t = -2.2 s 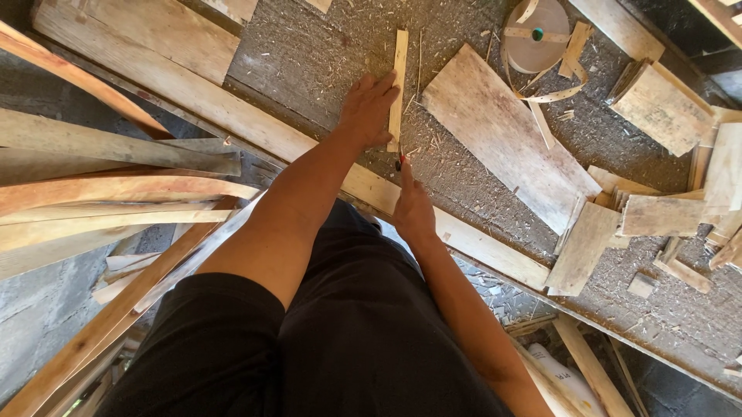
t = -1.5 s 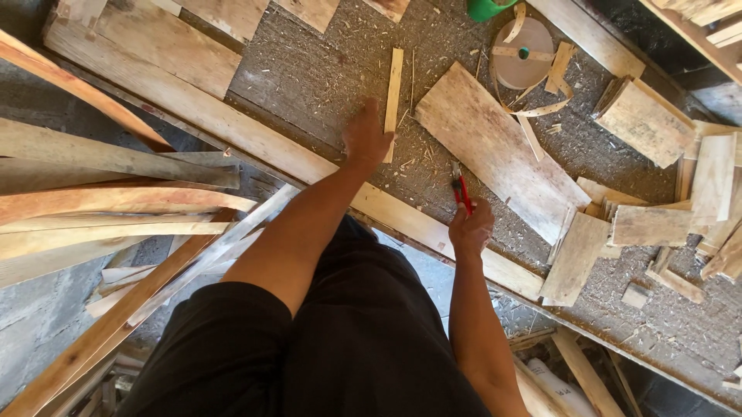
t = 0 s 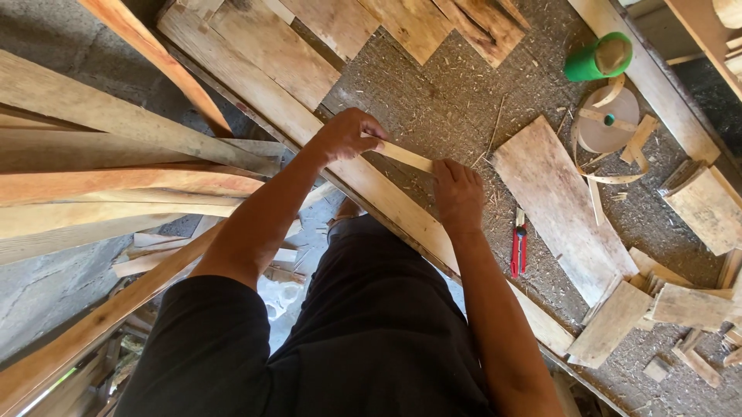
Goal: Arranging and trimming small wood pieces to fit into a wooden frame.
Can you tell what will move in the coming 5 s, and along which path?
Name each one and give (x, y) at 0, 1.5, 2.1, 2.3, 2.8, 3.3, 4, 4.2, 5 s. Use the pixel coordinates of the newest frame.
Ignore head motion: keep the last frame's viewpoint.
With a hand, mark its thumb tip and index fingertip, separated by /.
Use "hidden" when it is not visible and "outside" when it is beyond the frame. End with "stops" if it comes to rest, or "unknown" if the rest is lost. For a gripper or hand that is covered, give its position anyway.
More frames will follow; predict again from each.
narrow pale wood strip: (405, 156) (330, 54) (327, 54) (327, 54) (327, 53) (325, 54) (440, 99) (464, 129) (461, 142)
left hand: (384, 147)/(385, 142) (299, 61)/(304, 40) (301, 61)/(301, 39) (302, 63)/(301, 39) (302, 62)/(302, 39) (301, 62)/(301, 38) (311, 58)/(309, 41) (316, 65)/(314, 48) (447, 181)/(464, 134)
right hand: (434, 177)/(435, 162) (366, 98)/(368, 86) (362, 97)/(366, 84) (361, 97)/(364, 84) (364, 94)/(363, 84) (363, 93)/(362, 85) (435, 152)/(444, 142) (446, 177)/(455, 174) (505, 259)/(522, 251)

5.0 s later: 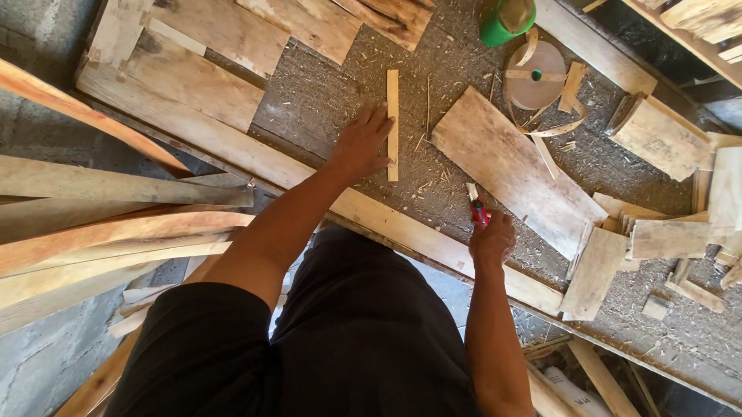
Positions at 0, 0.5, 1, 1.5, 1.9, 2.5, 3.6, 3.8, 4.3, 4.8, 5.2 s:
red utility knife: (479, 212) (469, 187) (414, 116) (399, 96) (397, 92) (395, 93) (396, 98) (395, 99) (395, 104) (397, 108) (397, 110)
left hand: (393, 166)/(394, 117) (389, 165)/(389, 118) (380, 166)/(385, 120) (380, 149)/(382, 110) (379, 147)/(384, 110) (384, 144)/(386, 106) (381, 146)/(386, 101) (382, 140)/(388, 100) (383, 132)/(386, 101) (383, 142)/(386, 100) (383, 142)/(386, 103)
right hand: (474, 223)/(488, 212) (461, 200)/(475, 191) (413, 137)/(423, 120) (393, 107)/(405, 85) (393, 105)/(402, 83) (393, 102)/(397, 89) (392, 114)/(399, 95) (391, 118)/(397, 97) (395, 128)/(402, 103) (399, 129)/(403, 103) (399, 139)/(403, 112)

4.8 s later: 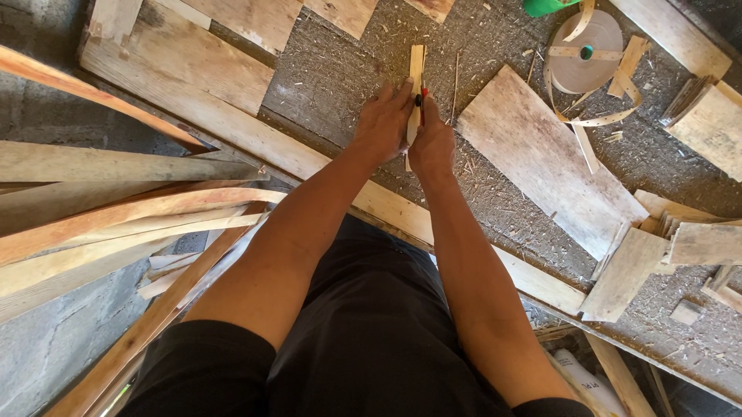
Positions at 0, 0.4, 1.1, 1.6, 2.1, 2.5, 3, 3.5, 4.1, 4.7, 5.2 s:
red utility knife: (422, 101) (422, 103) (420, 117) (419, 126) (418, 141) (417, 145) (418, 154) (416, 166) (414, 176) (418, 190) (490, 202)
right hand: (423, 125)/(429, 96) (422, 136)/(428, 106) (416, 144)/(423, 117) (415, 160)/(423, 126) (417, 173)/(425, 140) (415, 179)/(426, 146) (415, 184)/(424, 153) (415, 196)/(425, 166) (413, 208)/(424, 176) (420, 224)/(428, 190) (487, 219)/(495, 211)

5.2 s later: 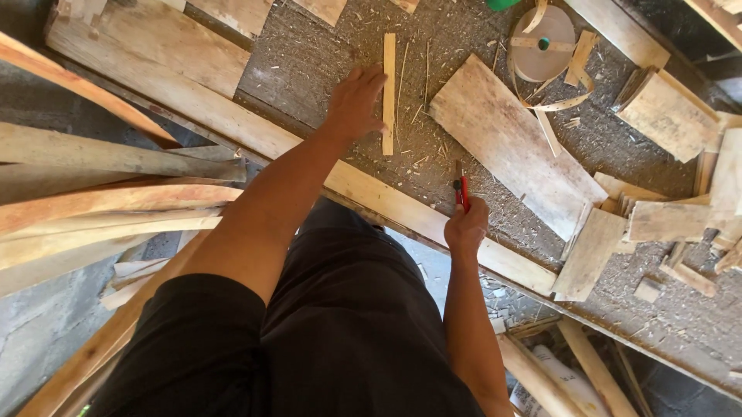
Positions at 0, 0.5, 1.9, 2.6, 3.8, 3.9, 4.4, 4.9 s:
narrow pale wood strip: (388, 94) (390, 92) (316, 65) (245, 31) (241, 31) (239, 30) (242, 34) (245, 34)
red utility knife: (464, 192) (471, 191) (476, 173) stops
left hand: (381, 137)/(383, 77) (402, 93)/(379, 68) (255, 58)/(256, 51) (214, 47)/(205, 26) (219, 57)/(206, 20) (219, 55)/(206, 18) (221, 69)/(221, 16) (228, 35)/(201, 9)
right hand: (460, 205)/(468, 198) (471, 205)/(483, 199) (365, 106)/(364, 90) (302, 64)/(296, 50) (297, 62)/(295, 57) (297, 61)/(293, 57) (298, 62)/(291, 54) (301, 68)/(296, 58)

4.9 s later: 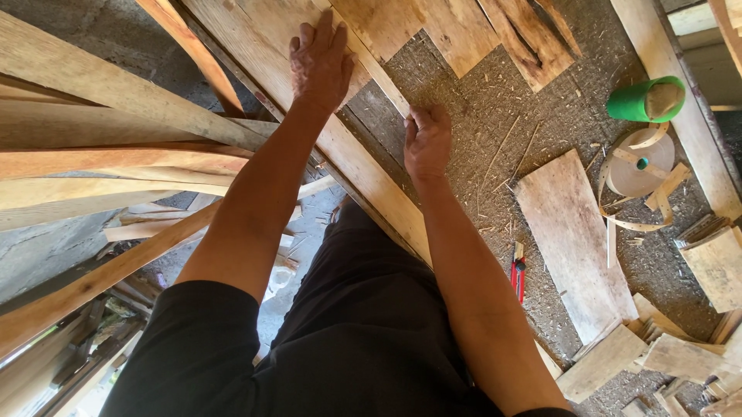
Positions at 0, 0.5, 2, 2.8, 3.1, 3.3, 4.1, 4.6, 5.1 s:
red utility knife: (518, 273) (518, 273) (518, 273) (506, 283) (506, 282) (510, 287) (527, 299) stops
piece of brown paper tape: (646, 141) (646, 141) (646, 141) (646, 141) (646, 141) (646, 141) (644, 151) (646, 204) (581, 197)
left hand: (353, 55)/(340, 22) (360, 52)/(339, 25) (371, 50)/(342, 10) (410, 160)/(410, 160) (492, 216)/(487, 210) (548, 214)/(549, 207) (650, 168)/(658, 158) (679, 208)/(686, 205) (605, 205)/(619, 197)
right hand: (408, 118)/(409, 108) (409, 116)/(410, 108) (470, 213)/(485, 196) (492, 299)/(517, 291) (497, 297)/(516, 294) (502, 300)/(520, 298) (522, 311)/(535, 310) (516, 309)/(529, 307) (528, 312)/(535, 310)

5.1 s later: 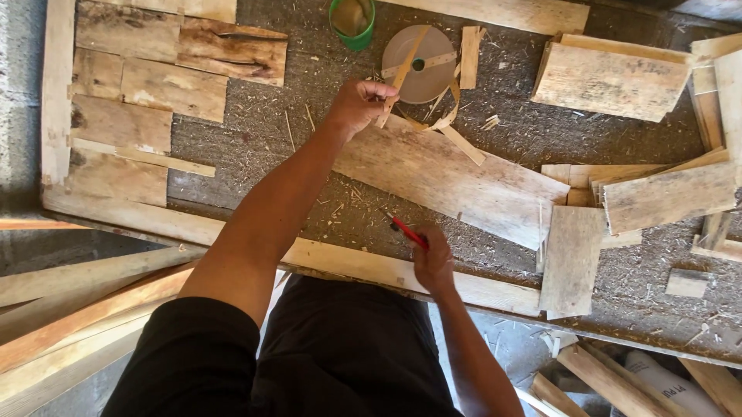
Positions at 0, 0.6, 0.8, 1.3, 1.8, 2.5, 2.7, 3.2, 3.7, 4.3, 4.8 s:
red utility knife: (407, 231) (389, 127) (379, 117) (369, 108) (363, 106) (348, 101) (355, 110) (341, 153) (276, 202) stops
piece of brown paper tape: (386, 111) (382, 118) (382, 117) (382, 120) (380, 120) (381, 119) (378, 115) (368, 125) (359, 147) (347, 162) (374, 163)
left hand: (389, 105)/(394, 89) (376, 115)/(389, 95) (378, 112)/(390, 93) (376, 115)/(391, 93) (370, 113)/(388, 91) (371, 114)/(390, 94) (372, 108)/(387, 84) (353, 122)/(346, 91) (335, 145)/(324, 108) (314, 189)/(312, 183) (333, 192)/(326, 188)
right hand: (412, 239)/(416, 234) (428, 141)/(430, 137) (419, 132)/(421, 127) (417, 126)/(419, 124) (417, 126)/(418, 125) (407, 125)/(410, 122) (409, 142)/(412, 133) (386, 151)/(388, 147) (350, 149)/(351, 147) (336, 153)/(333, 151) (363, 156)/(363, 161)

